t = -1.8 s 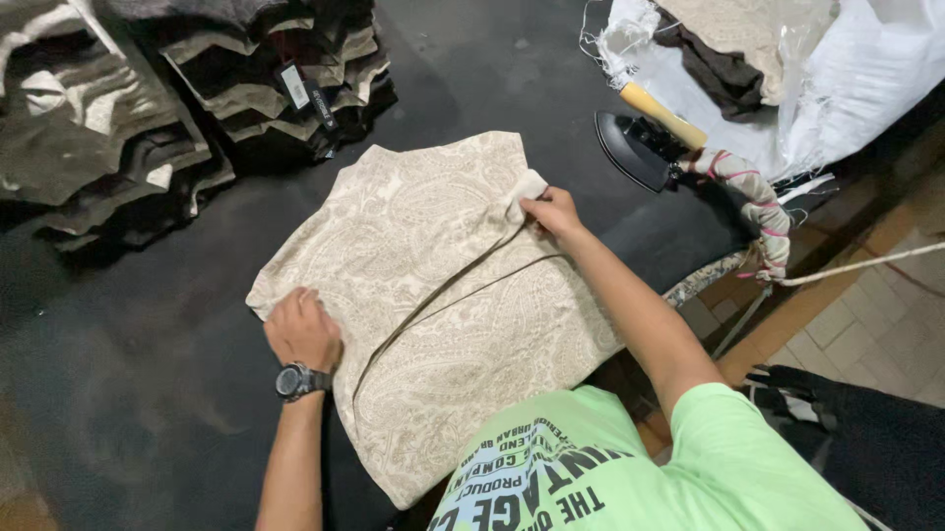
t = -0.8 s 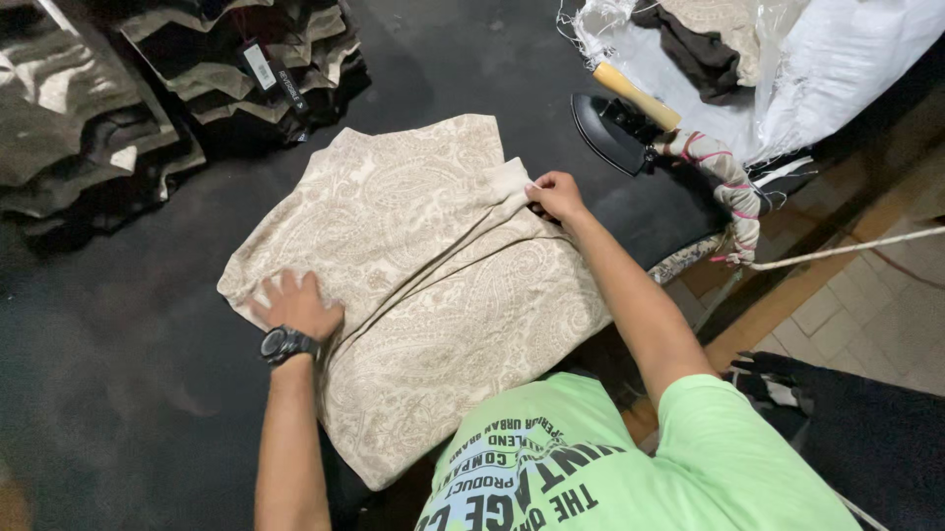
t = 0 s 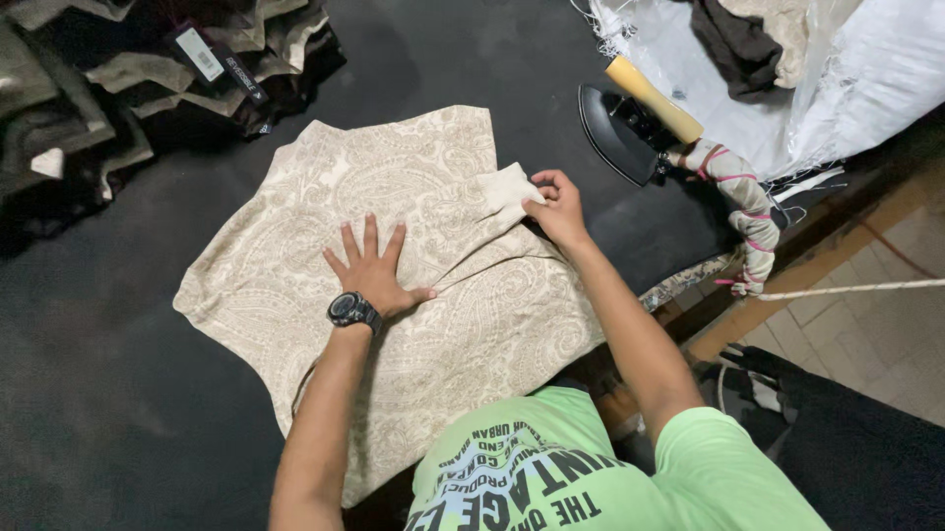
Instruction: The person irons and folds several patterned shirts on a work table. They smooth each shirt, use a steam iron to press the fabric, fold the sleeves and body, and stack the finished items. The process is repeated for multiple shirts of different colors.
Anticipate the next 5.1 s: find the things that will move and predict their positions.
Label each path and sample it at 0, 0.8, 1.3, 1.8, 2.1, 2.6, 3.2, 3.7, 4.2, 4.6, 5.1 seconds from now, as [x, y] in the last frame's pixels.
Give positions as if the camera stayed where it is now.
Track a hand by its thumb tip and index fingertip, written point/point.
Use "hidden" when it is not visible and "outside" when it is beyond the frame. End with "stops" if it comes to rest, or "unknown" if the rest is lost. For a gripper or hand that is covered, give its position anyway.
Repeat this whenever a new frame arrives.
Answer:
beige paisley zip-neck shirt: [402, 280] [392, 285] [390, 298] [389, 315] [382, 314] [382, 314] [382, 314] [382, 314] [382, 314] [381, 292] [375, 310]
black steam iron with wooden handle: [628, 128] [618, 126] [502, 176] [326, 288] [242, 286] [244, 348] [430, 264] [578, 143] [642, 128] stops
left hand: [431, 297]/[396, 227] [453, 271]/[424, 222] [267, 304]/[241, 271] [185, 297]/[182, 291] [208, 327]/[183, 317] [218, 441]/[193, 432] [232, 323]/[193, 300] [246, 315]/[216, 289] [338, 255]/[315, 235] [527, 214]/[508, 210] [444, 191]/[440, 197]
right hand: [524, 202]/[531, 180] [614, 123]/[649, 92] [508, 185]/[524, 165] [318, 285]/[311, 273] [232, 296]/[226, 265] [253, 362]/[238, 338] [435, 267]/[431, 244] [554, 168]/[566, 130] [604, 341]/[628, 327] [587, 329]/[591, 321] [574, 430]/[571, 409]

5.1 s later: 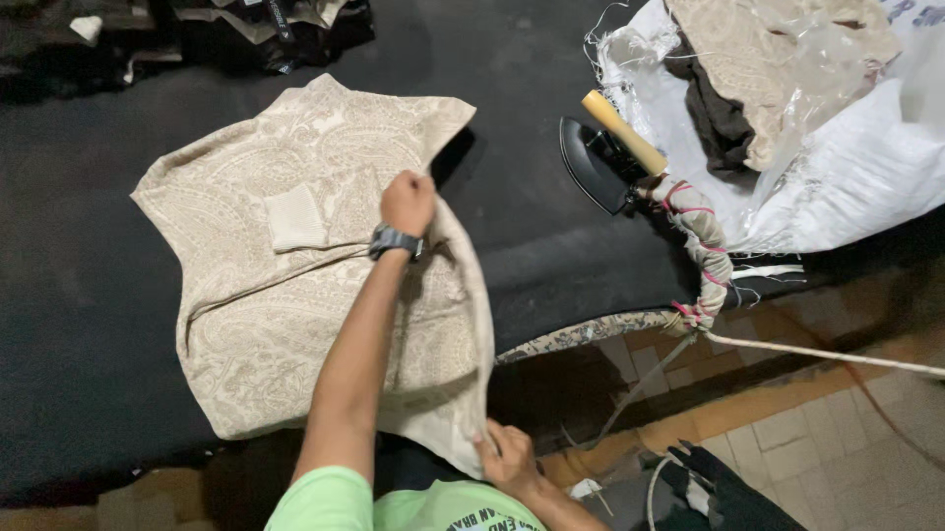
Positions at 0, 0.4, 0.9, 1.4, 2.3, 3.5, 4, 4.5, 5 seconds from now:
beige paisley zip-neck shirt: [325, 258] [317, 254] [321, 258] [318, 265] [321, 275] [355, 269] [346, 254] [332, 260] [344, 266]
left hand: [425, 181]/[422, 187] [385, 209]/[363, 192] [254, 379]/[195, 402] [292, 433]/[304, 438] [307, 226]/[298, 225] [231, 160]/[227, 164] [280, 183]/[254, 159] [298, 354]/[288, 367] [299, 408]/[304, 405]
right hand: [477, 437]/[482, 417] [448, 419]/[451, 402] [455, 394]/[468, 390] [357, 492]/[355, 453] [379, 458]/[378, 449] [385, 135]/[401, 135] [331, 161]/[335, 133] [356, 346]/[369, 345] [367, 410]/[376, 408]

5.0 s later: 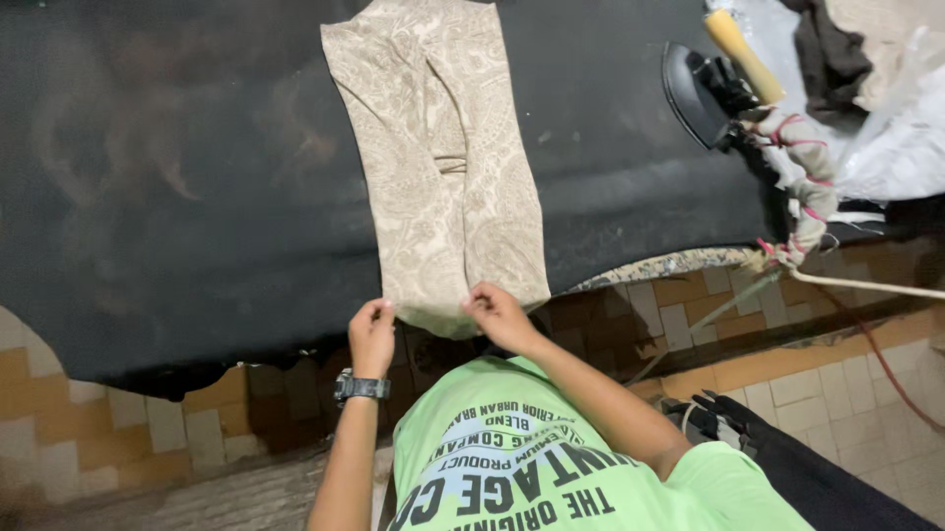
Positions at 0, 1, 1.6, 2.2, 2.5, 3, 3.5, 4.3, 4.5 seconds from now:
beige paisley zip-neck shirt: [446, 165] [454, 166] [463, 189] [470, 179] [456, 173] [469, 185] [467, 123] [442, 119] [433, 125]
left hand: [394, 302]/[396, 300] [416, 326]/[414, 327] [455, 387]/[448, 358] [429, 308]/[430, 305] [426, 308]/[420, 321] [436, 367]/[438, 350] [354, 149]/[354, 135] [373, 145]/[351, 138] [392, 199]/[389, 208]
right hand: [463, 305]/[468, 305] [555, 289]/[553, 291] [555, 367]/[548, 339] [568, 267]/[566, 256] [557, 269]/[563, 268] [608, 307]/[599, 302] [588, 86]/[574, 88] [522, 118]/[530, 110] [536, 153]/[534, 161]

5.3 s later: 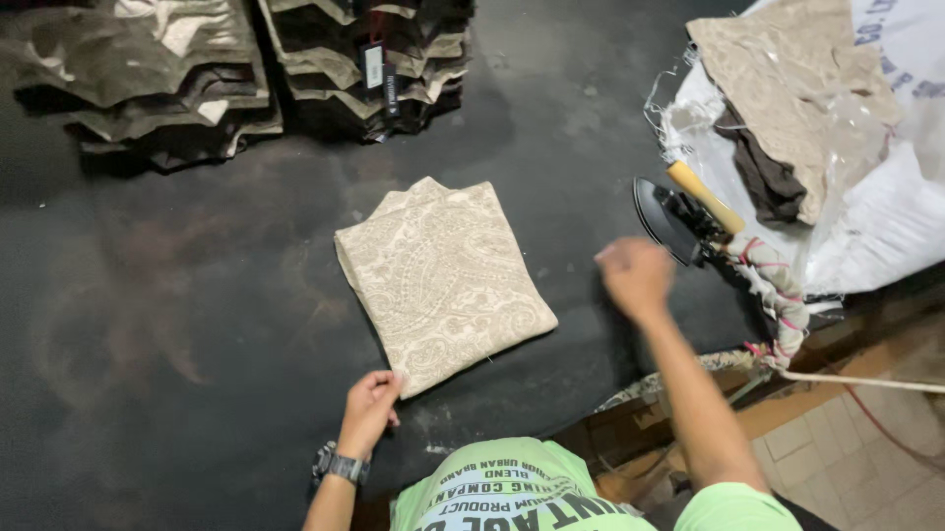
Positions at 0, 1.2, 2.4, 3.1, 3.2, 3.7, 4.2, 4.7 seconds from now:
beige paisley zip-neck shirt: [443, 285] [446, 294] [432, 303] [435, 275] [437, 280] [447, 250] [446, 313] [446, 321]
black steam iron with wooden handle: [676, 217] [447, 208] [504, 320] [640, 243] stops
left hand: [399, 377]/[398, 379] [356, 253]/[347, 254] [356, 350]/[346, 347] [356, 231]/[330, 228] [361, 223]/[336, 217] [342, 334]/[334, 303] [379, 361]/[366, 352] [344, 251]/[345, 275]
right hand: [609, 262]/[614, 257] [462, 197]/[456, 180] [524, 322]/[498, 276] [494, 201]/[510, 192] [477, 197]/[491, 194] [558, 249]/[558, 221] [551, 290]/[540, 282] [484, 211]/[491, 220]

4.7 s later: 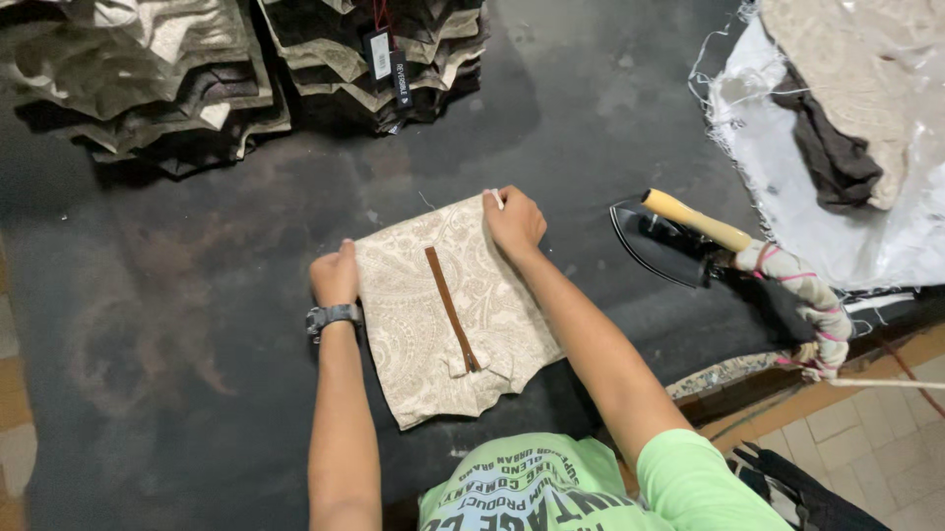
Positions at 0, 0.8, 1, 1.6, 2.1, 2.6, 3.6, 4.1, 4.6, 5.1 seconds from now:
beige paisley zip-neck shirt: [455, 310] [439, 297] [436, 289] [446, 290] [449, 291] [438, 303] [444, 307] [444, 307] [456, 291] [446, 290]
black steam iron with wooden handle: [667, 239] [667, 239] [667, 239] [667, 239] [658, 221] [423, 271] [481, 260] [591, 325] [679, 234] [679, 234]
left hand: [345, 239]/[349, 263] [389, 371]/[377, 384] [385, 366]/[377, 374] [404, 374]/[400, 386] [416, 405]/[407, 411] [405, 404]/[413, 404] [415, 374]/[381, 350] [429, 358]/[400, 330] [420, 375]/[389, 352] [407, 343]/[402, 343]
right hand: [492, 191]/[501, 199] [533, 302]/[548, 295] [536, 292]/[540, 292] [541, 299]/[544, 317] [690, 216]/[706, 191] [457, 257]/[420, 216] [474, 278]/[460, 197] [604, 344]/[594, 291] [565, 316]/[586, 299] [555, 324]/[566, 295]

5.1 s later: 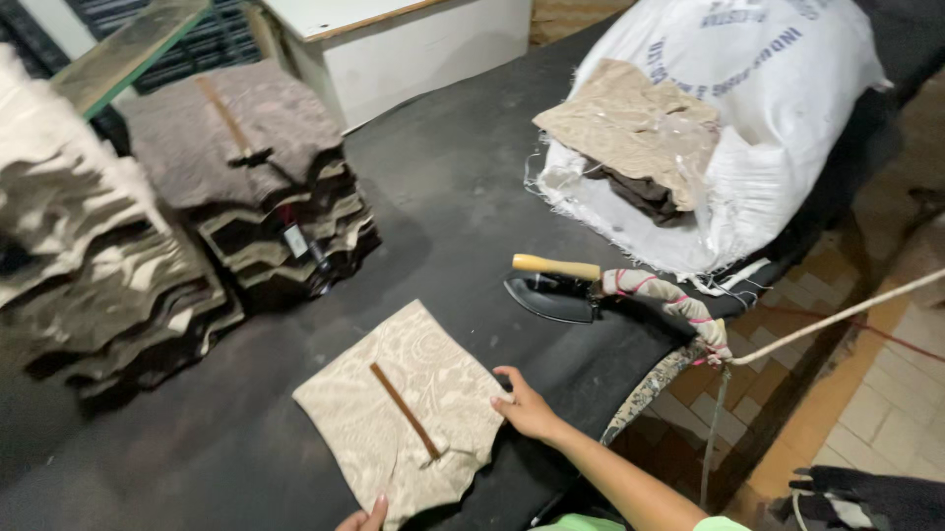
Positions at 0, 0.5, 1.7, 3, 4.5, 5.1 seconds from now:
beige paisley zip-neck shirt: [402, 413] [428, 418] [204, 138] stops
beige paisley zip-neck shirt: [632, 125] [632, 125] [632, 125] [626, 120] [419, 405] [352, 247]
left hand: [385, 478]/[382, 482] [324, 417]/[317, 400] [451, 467]/[431, 443] [440, 454]/[421, 447] outside/[345, 505] [304, 428]/[287, 437]
right hand: [493, 401]/[497, 375] [490, 342]/[480, 346] [460, 443]/[454, 437] [668, 202]/[660, 194] [598, 343]/[601, 328] [401, 217]/[379, 219]

